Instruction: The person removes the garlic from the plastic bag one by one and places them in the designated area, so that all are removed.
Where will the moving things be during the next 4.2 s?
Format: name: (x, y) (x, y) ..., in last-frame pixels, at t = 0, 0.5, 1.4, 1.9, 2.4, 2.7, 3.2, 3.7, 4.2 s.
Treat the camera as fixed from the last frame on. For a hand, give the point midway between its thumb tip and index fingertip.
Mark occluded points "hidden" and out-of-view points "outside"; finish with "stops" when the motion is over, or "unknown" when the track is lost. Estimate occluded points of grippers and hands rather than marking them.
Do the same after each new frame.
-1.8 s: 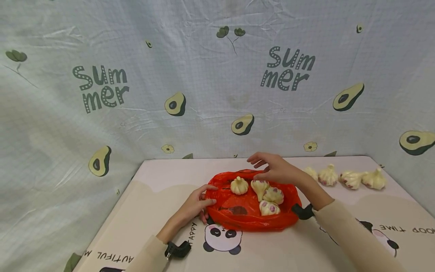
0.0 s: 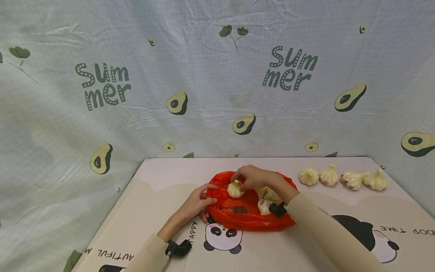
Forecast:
white garlic bulb: (236, 190) (235, 194) (236, 192) (236, 187) (242, 184) (247, 183) (260, 183) (269, 180) (280, 179)
right hand: (232, 187) (230, 193) (228, 193) (229, 187) (235, 183) (241, 182) (253, 182) (262, 181) (273, 178)

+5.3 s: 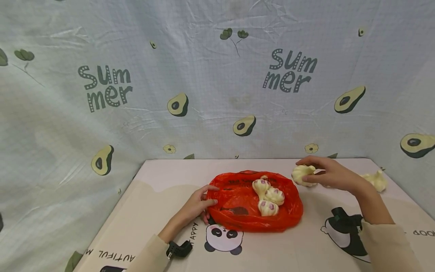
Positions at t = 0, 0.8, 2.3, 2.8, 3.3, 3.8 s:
white garlic bulb: (304, 175) (314, 183) (316, 196) stops
right hand: (296, 173) (307, 181) (310, 193) (308, 193) (308, 193) (312, 191)

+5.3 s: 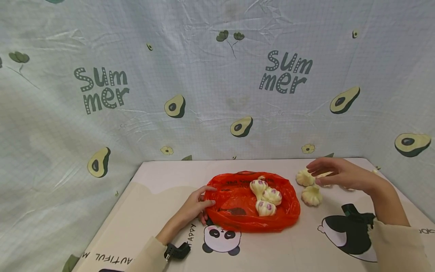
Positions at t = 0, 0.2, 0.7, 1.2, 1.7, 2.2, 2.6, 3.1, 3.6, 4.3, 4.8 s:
right hand: (308, 176) (307, 176) (303, 175) (297, 175) (284, 179) (267, 188) (262, 191) (257, 203) (257, 210) stops

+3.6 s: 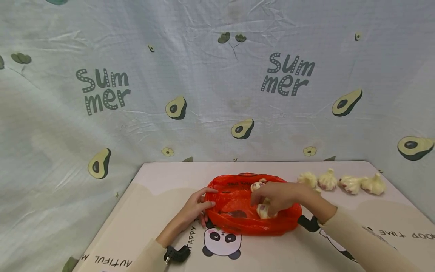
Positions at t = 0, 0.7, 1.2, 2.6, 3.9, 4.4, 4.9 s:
white garlic bulb with purple base: (266, 211) (265, 211) (262, 210) (259, 200) (266, 194) (269, 193) (276, 189)
right hand: (258, 213) (259, 215) (258, 216) (255, 204) (260, 199) (265, 195) (271, 191)

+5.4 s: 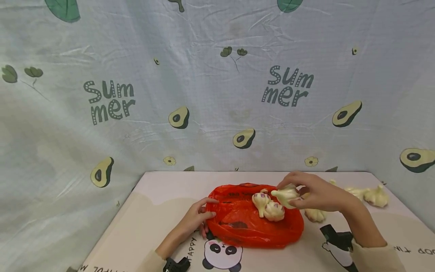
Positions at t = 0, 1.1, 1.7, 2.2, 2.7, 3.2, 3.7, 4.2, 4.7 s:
white garlic bulb with purple base: (287, 196) (307, 189) (315, 186) (316, 183) (330, 186) (341, 189) (343, 197) (341, 202) (339, 207)
right hand: (280, 198) (299, 189) (309, 186) (310, 182) (323, 184) (334, 186) (338, 194) (334, 199) (332, 204)

